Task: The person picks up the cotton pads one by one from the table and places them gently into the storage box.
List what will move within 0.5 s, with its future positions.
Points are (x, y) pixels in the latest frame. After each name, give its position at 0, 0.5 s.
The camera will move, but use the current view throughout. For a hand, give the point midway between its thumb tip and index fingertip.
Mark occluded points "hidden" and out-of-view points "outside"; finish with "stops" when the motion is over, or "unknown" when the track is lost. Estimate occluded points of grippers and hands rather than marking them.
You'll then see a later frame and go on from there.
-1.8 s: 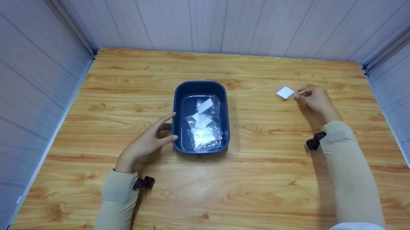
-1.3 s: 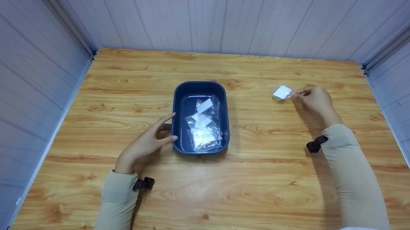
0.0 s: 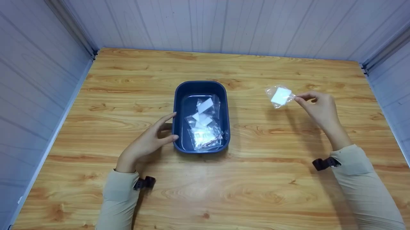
white cotton pad in clear plastic wrapper: (280, 96) (274, 103)

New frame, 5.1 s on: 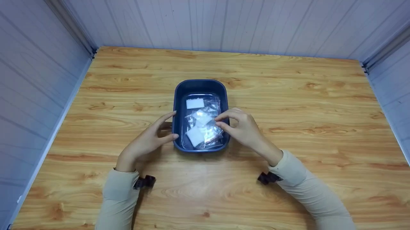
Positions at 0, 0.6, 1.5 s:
right hand: (214, 121) (224, 120) (251, 122)

